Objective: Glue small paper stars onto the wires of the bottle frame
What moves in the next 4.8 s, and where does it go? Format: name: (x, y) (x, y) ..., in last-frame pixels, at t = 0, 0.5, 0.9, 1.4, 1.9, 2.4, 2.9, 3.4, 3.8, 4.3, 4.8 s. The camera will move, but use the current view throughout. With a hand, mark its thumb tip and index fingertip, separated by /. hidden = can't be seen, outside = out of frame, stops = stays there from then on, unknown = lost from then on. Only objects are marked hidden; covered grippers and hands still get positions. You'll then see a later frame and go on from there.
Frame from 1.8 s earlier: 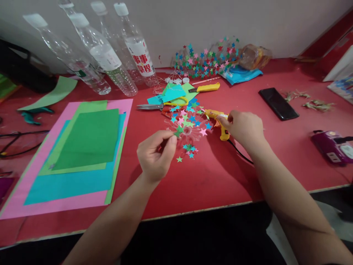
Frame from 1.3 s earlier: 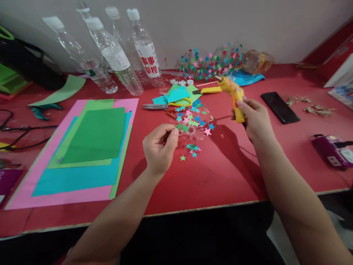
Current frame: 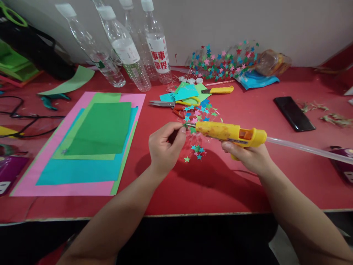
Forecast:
yellow hot glue gun: (232, 135) (231, 136) (231, 136) (258, 108) (235, 119) (231, 120) stops
small dark green paper star: (186, 127) (185, 126) (185, 126) (188, 130) (197, 136) (205, 147) (217, 141) (203, 145) (201, 145) (202, 144) (202, 142)
left hand: (183, 129)/(186, 133) (183, 130)/(186, 135) (183, 130)/(186, 135) (184, 133)/(188, 139) (193, 139)/(194, 148) (202, 146)/(198, 155) (196, 143)/(198, 147) (198, 143)/(199, 142) stops
right hand: (218, 144)/(217, 143) (217, 144)/(216, 141) (217, 145)/(220, 144) (241, 121)/(242, 114) (230, 121)/(235, 134) (217, 149)/(213, 149) (221, 143)/(218, 145) (207, 145)/(207, 146) (206, 145)/(205, 146) (205, 143)/(205, 145) (206, 142)/(204, 143)

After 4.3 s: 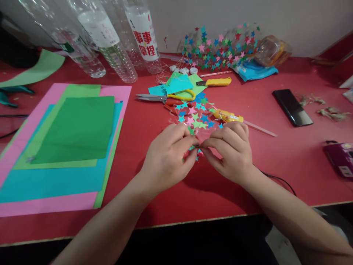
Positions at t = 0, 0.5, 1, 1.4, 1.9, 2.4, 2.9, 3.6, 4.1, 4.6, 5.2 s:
small dark green paper star: (200, 146) (199, 144) (203, 142) (204, 141) (205, 141) (202, 140) (202, 141) (202, 142) (204, 147) stops
left hand: (195, 146)/(198, 147) (195, 145)/(199, 146) (198, 142)/(197, 147) (197, 140)/(196, 146) (196, 140)/(198, 133) (198, 143)/(201, 141) (199, 141)/(200, 143) (199, 143)/(203, 138) (191, 137)/(189, 142) (162, 111)/(158, 116) (162, 116)/(163, 113)
right hand: (203, 145)/(203, 147) (204, 144)/(202, 146) (206, 144)/(205, 144) (207, 144)/(207, 144) (209, 144)/(207, 144) (207, 144)/(205, 144) (207, 145)/(203, 143) (205, 142)/(205, 143) (211, 141)/(208, 139) (207, 152)/(204, 153) (204, 142)/(200, 141)

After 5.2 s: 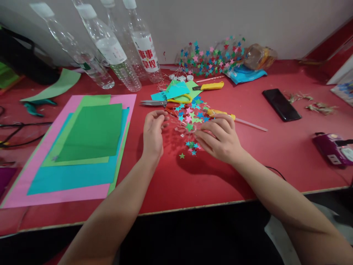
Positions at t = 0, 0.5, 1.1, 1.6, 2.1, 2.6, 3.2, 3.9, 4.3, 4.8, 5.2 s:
yellow hot glue gun: (222, 114) (222, 114) (222, 114) (222, 114) (222, 114) (222, 114) (232, 105) (224, 123) (221, 128) stops
small light green paper star: (182, 156) (182, 156) (181, 156) (200, 136) (197, 141) (193, 137) (181, 126) (179, 122) stops
left hand: (162, 116)/(163, 114) (162, 114)/(162, 112) (169, 116)/(169, 116) (197, 144)/(197, 149) (195, 144)/(197, 151) (190, 140)/(191, 147) (179, 129)/(180, 136) (177, 127)/(179, 131) stops
right hand: (199, 136)/(195, 135) (200, 145)/(199, 144) (188, 156)/(190, 160) (206, 142)/(202, 139) (204, 145)/(198, 140) (218, 120)/(217, 125) (230, 109)/(235, 116) (213, 132)/(208, 130) (210, 138)/(206, 134) (208, 139)/(203, 132) (207, 139)/(202, 133)

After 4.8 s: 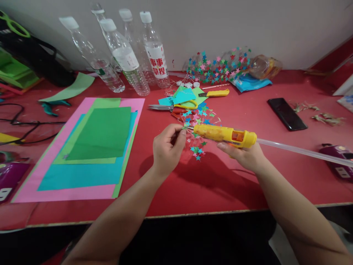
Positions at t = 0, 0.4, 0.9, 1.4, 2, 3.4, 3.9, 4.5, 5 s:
yellow hot glue gun: (226, 135) (225, 136) (225, 135) (225, 135) (245, 122) (229, 122) stops
small light green paper star: (185, 127) (185, 127) (186, 126) (186, 127) (190, 131) (211, 146) (217, 145) (204, 148) (202, 146)
left hand: (184, 131)/(186, 136) (184, 131)/(186, 136) (184, 131)/(186, 136) (184, 131)/(186, 135) (187, 136)/(190, 137) (196, 140)/(195, 152) (197, 145)/(199, 139) (200, 145)/(199, 144) (197, 144)/(202, 144)
right hand: (214, 145)/(209, 138) (213, 146)/(208, 139) (214, 146)/(210, 140) (213, 146)/(207, 137) (229, 128)/(228, 131) (216, 147)/(214, 150) (220, 146)/(220, 147) (209, 150)/(206, 151) (206, 148)/(205, 149)

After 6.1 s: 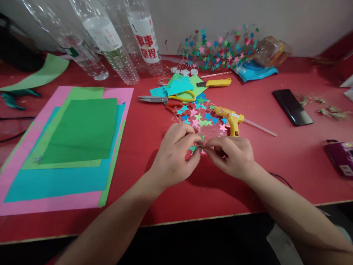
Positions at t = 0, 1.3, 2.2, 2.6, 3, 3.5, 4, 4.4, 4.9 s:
small blue paper star: hidden hidden hidden hidden (196, 158) (195, 156) (205, 158) (172, 127) (180, 118)
left hand: (198, 145)/(203, 145) (198, 143)/(202, 143) (193, 140)/(198, 137) (172, 122)/(173, 138) (176, 124)/(173, 142) (178, 129)/(176, 144) (212, 166)/(207, 168) (169, 130)/(175, 138) (180, 123)/(182, 129)
right hand: (205, 148)/(207, 148) (207, 149)/(205, 144) (217, 142)/(214, 140) (235, 131)/(235, 140) (200, 160)/(205, 161) (199, 163)/(203, 168) (211, 164)/(204, 157) (238, 124)/(234, 125) (214, 125)/(215, 114)

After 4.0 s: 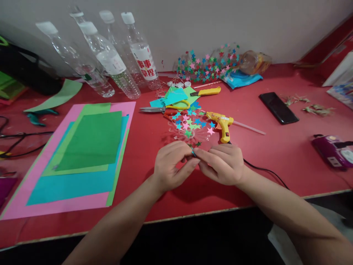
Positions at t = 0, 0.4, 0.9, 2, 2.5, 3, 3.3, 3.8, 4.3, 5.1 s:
yellow hot glue gun: (222, 121) (222, 121) (222, 121) (221, 122) (234, 99) (215, 132) (213, 135) (212, 135) (212, 135) (222, 130)
clear bottle frame with stars on its wires: (189, 127) (189, 127) (191, 125) (184, 122) stops
small blue paper star: (194, 153) (166, 130) (174, 123) (162, 120) (166, 123) (173, 127) (174, 126) (174, 128) (174, 128) hidden
left hand: (199, 159)/(196, 162) (164, 132)/(169, 139) (174, 127)/(176, 132) (162, 123)/(164, 127) (165, 127)/(169, 132) (173, 131)/(175, 138) (173, 130)/(175, 138) (172, 131)/(175, 138) (173, 131)/(176, 139) (172, 133)/(176, 135)
right hand: (199, 158)/(192, 152) (221, 124)/(218, 125) (204, 127)/(205, 118) (219, 127)/(227, 130) (228, 113)/(229, 109) (205, 142)/(202, 137) (202, 145)/(200, 139) (202, 145)/(200, 139) (202, 145)/(200, 140) (207, 138)/(211, 138)

